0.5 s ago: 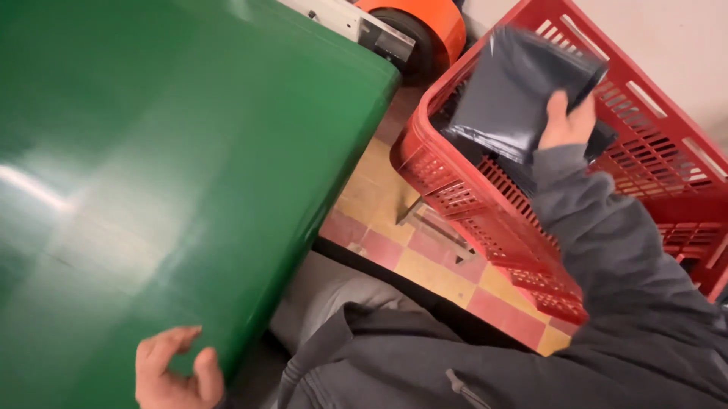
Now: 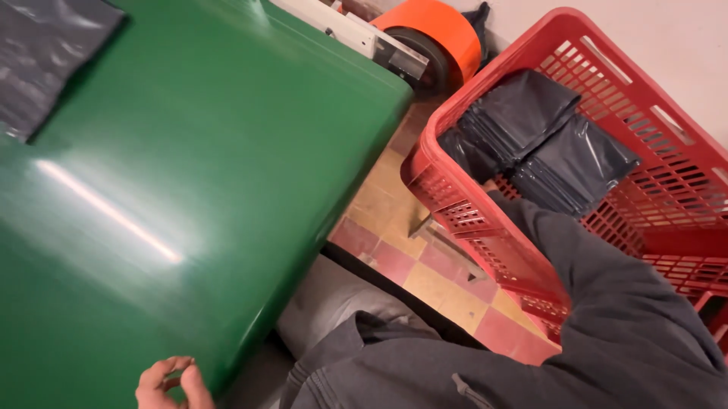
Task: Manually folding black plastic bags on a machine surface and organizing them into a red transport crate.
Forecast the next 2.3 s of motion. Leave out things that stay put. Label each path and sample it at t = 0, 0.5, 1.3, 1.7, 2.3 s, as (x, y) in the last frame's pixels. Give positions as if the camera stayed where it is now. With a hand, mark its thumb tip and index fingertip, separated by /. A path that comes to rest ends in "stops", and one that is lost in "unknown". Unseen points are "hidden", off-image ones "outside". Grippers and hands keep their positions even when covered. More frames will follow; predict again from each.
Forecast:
black plastic bag: (45, 55) (45, 55) (205, 188) (192, 289) (200, 246)
left hand: (187, 365)/(170, 364) (253, 345)/(215, 333) (245, 321)/(238, 304) (116, 403)/(116, 391) (49, 323)/(31, 331)
right hand: (509, 167)/(516, 163) (408, 119)/(422, 118) (317, 166)/(327, 142) (261, 189)/(266, 196) (132, 204)/(106, 177)

